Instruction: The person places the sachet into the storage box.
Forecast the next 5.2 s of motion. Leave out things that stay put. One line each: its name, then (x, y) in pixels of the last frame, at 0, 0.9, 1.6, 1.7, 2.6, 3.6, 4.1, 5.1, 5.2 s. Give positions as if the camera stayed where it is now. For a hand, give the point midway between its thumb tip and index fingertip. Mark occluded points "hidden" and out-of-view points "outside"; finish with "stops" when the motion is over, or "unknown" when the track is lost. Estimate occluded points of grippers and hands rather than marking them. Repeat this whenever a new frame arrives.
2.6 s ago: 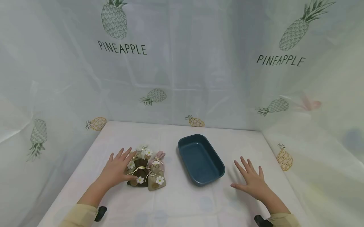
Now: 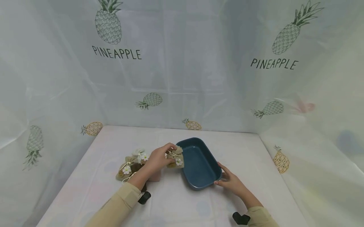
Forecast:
tan burlap sachet with white flower: (176, 159) (194, 146) (198, 147) (198, 147) (196, 147) stops
dark brown sachet: (135, 168) (135, 168) (135, 168) (135, 168) (135, 168) (135, 168) (135, 168) (135, 168) (133, 176)
left hand: (177, 157) (197, 144) (201, 144) (201, 145) (197, 144) (181, 162) (163, 166) (134, 179) (134, 181)

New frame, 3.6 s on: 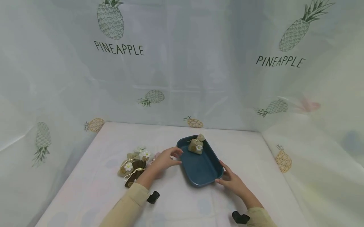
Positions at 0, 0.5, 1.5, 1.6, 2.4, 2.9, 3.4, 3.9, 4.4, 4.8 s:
dark brown sachet: (136, 172) (136, 172) (136, 172) (137, 175) (140, 175) (141, 176) (143, 177) (156, 164) (171, 158) (184, 151)
left hand: (183, 159) (166, 164) (136, 176) (136, 177) (138, 179) (139, 179) (141, 179) (154, 167) (169, 160) (184, 153)

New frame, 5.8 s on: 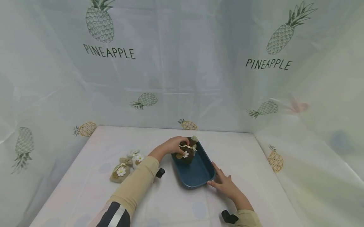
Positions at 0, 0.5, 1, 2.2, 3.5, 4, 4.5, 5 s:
pink sachet: (142, 169) (142, 169) (142, 169) (142, 169) (147, 173) (147, 173) (148, 172) (164, 163)
left hand: (188, 152) (186, 153) (182, 153) (161, 162) (149, 172) (149, 174) (149, 174) (164, 167)

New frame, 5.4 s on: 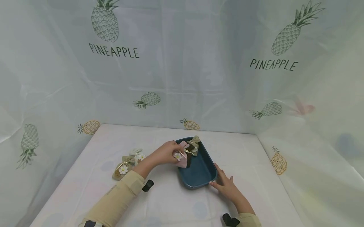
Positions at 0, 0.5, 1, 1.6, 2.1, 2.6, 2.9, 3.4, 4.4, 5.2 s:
pink sachet: (181, 156) (195, 156) (202, 162) (205, 157) (202, 158) stops
left hand: (181, 161) (197, 160) (204, 165) (208, 160) (206, 160) (205, 163) (203, 164) (192, 163) (148, 166) (127, 170)

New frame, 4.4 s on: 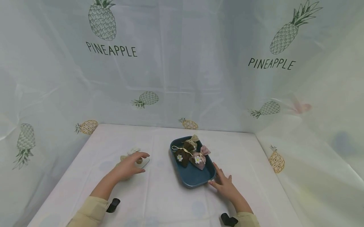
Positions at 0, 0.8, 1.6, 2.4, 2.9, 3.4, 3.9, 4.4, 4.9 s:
tan burlap sachet with white flower: (123, 158) (123, 171) (124, 169) (133, 166) (156, 164) (179, 164) (193, 162) (193, 164) (193, 167)
left hand: (146, 165) (125, 170) (126, 173) (134, 171) (158, 170) (182, 170) (196, 168) (195, 170) (194, 173)

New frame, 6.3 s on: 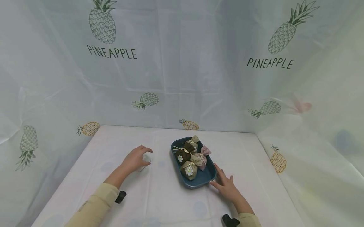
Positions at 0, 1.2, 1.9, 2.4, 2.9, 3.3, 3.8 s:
pale grey-white sachet: (144, 160) (142, 161) (145, 162) (164, 158) (188, 165) (199, 167) (204, 171)
left hand: (150, 160) (142, 162) (145, 162) (165, 162) (188, 168) (199, 172) (205, 175)

